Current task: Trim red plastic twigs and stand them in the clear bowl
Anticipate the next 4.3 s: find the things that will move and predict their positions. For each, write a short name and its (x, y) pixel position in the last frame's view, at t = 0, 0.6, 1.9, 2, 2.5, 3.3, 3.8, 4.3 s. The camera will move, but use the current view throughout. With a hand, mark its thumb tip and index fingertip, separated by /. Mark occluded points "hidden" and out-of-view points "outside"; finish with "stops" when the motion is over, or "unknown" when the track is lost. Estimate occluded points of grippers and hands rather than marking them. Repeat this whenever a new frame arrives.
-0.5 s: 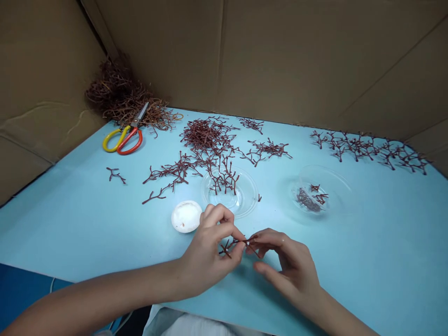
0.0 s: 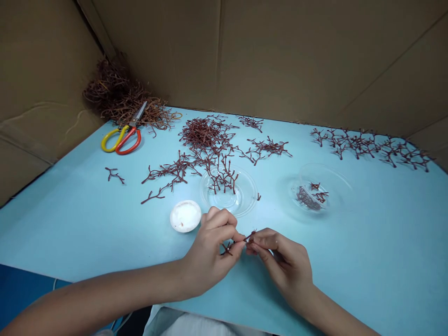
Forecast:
left hand: (238, 236)/(243, 247) (238, 237)/(241, 251) (237, 240)/(239, 254) (237, 240)/(238, 256) (236, 241)/(238, 257) (235, 238)/(239, 253) (238, 241)/(240, 254) (239, 242)/(245, 251)
right hand: (254, 243)/(253, 255) (253, 243)/(253, 257) (251, 245)/(253, 261) (250, 245)/(252, 260) (248, 245)/(251, 261) (250, 244)/(253, 257) (250, 246)/(253, 255) (233, 259)/(232, 260)

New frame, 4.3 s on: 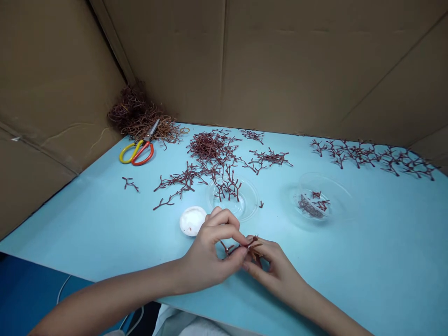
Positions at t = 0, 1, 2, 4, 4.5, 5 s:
dark red branched plastic twig: (245, 246) (265, 221) (378, 188) (337, 156) stops
left hand: (242, 243)/(247, 251) (234, 242)/(240, 198) (316, 222)/(398, 233) unknown
right hand: (237, 261)/(236, 263) (255, 239)/(254, 246) (381, 197)/(376, 196) (329, 167)/(330, 166) unknown

